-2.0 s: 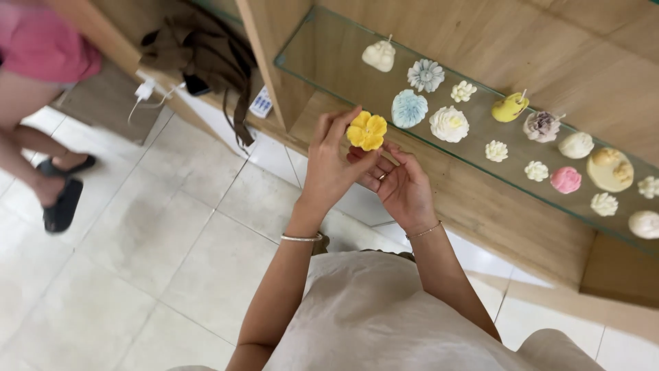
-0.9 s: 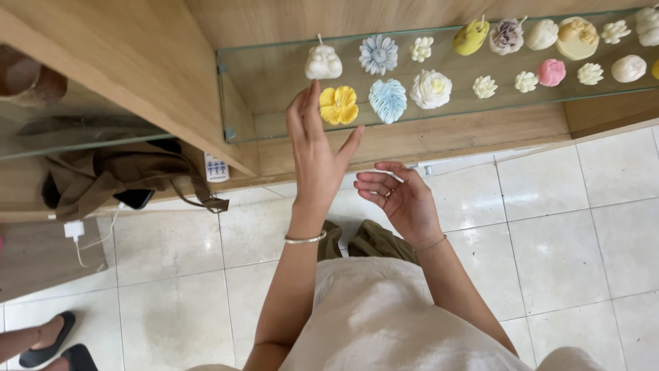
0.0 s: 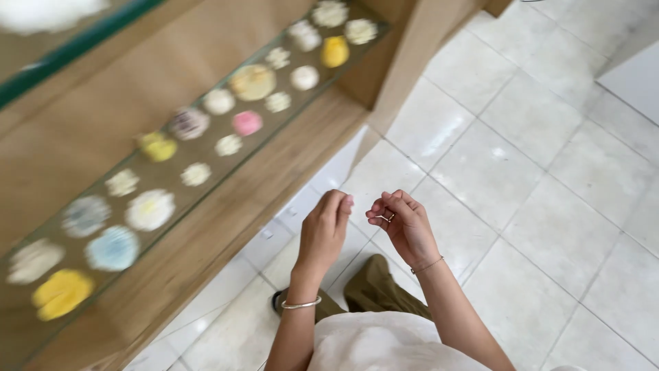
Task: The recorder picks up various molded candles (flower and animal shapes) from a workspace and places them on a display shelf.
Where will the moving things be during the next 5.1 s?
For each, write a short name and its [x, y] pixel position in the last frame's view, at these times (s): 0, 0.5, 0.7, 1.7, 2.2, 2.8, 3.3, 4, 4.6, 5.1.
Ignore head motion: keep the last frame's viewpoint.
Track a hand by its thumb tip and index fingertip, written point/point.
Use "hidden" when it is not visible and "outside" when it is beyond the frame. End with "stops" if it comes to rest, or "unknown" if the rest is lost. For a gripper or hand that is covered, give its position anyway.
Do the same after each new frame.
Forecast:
left hand: [349, 198]/[346, 202] [510, 140]/[508, 126] [545, 124]/[545, 113] outside outside outside outside outside outside outside
right hand: [390, 195]/[389, 204] [572, 153]/[559, 156] [592, 145]/[583, 142] outside outside outside outside outside outside outside

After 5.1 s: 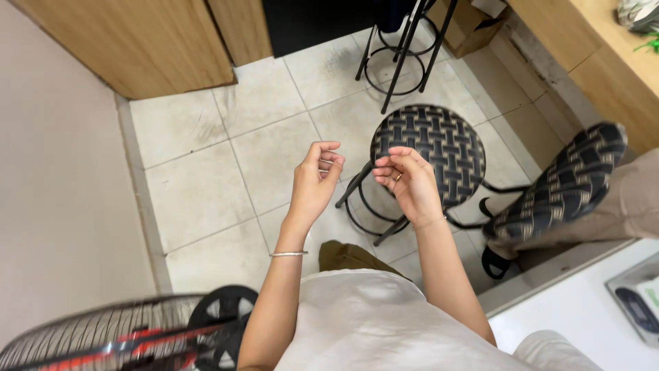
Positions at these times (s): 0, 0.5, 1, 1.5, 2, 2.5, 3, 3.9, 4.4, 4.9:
left hand: [341, 161]/[337, 145] [358, 68]/[358, 56] outside outside outside outside outside outside outside outside
right hand: [397, 156]/[393, 151] [408, 74]/[405, 72] [429, 9]/[428, 5] outside outside outside outside outside outside outside

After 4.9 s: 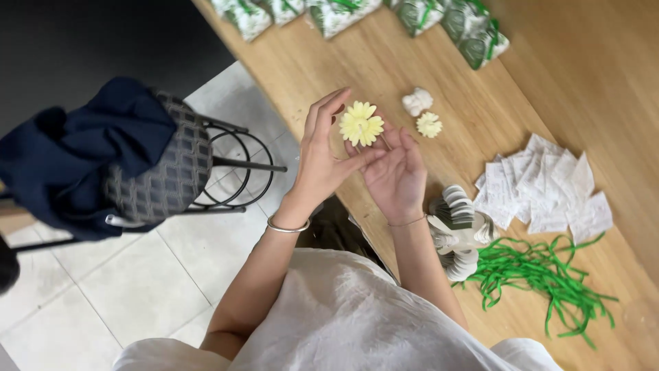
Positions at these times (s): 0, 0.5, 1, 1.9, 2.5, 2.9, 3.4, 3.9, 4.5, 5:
pale yellow daisy candle: [361, 124] [147, 240] outside outside outside outside outside outside outside outside
left hand: [379, 153]/[348, 88] [180, 251]/[115, 221] outside outside outside outside outside outside outside outside
right hand: [406, 130]/[373, 110] [193, 205]/[162, 201] outside outside outside outside outside outside outside outside

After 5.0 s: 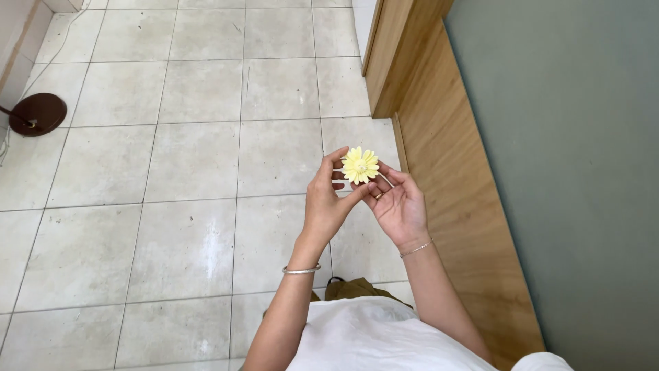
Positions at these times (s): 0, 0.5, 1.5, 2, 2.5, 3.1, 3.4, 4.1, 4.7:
pale yellow daisy candle: [359, 165] [327, 26] outside outside outside outside outside outside outside
left hand: [369, 187]/[346, 149] [332, 41]/[308, 8] outside outside outside outside outside outside outside
right hand: [395, 172]/[374, 161] [361, 39]/[345, 36] outside outside outside outside outside outside outside

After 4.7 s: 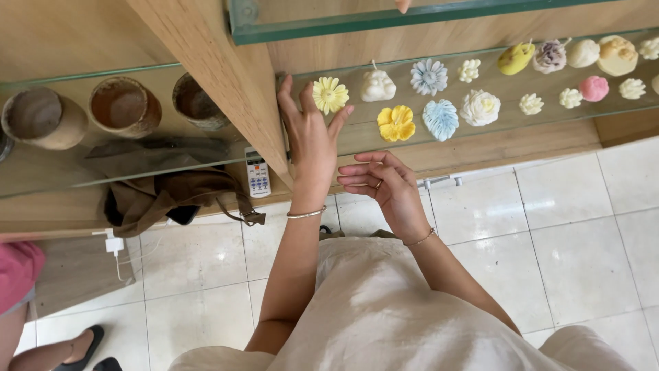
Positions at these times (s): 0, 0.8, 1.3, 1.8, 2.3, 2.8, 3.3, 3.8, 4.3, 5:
left hand: [349, 107]/[311, 82] [476, 182]/[476, 171] outside outside outside outside outside outside outside outside
right hand: [377, 164]/[359, 159] [498, 201]/[477, 189] outside outside outside outside outside outside outside outside

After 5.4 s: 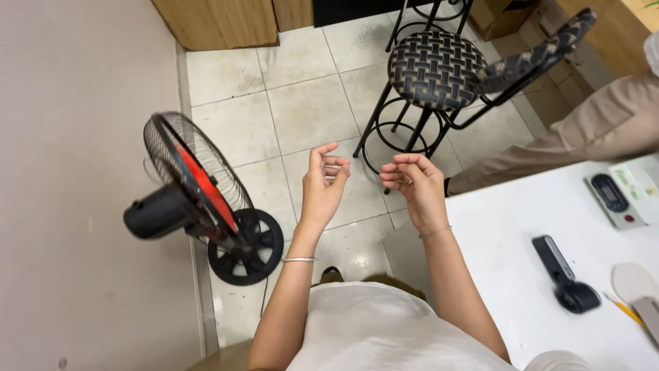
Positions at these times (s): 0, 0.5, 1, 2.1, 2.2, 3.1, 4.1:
left hand: [347, 165]/[335, 144] [344, 44]/[338, 30] outside outside outside outside outside
right hand: [404, 163]/[397, 159] [391, 38]/[385, 36] outside outside outside outside outside

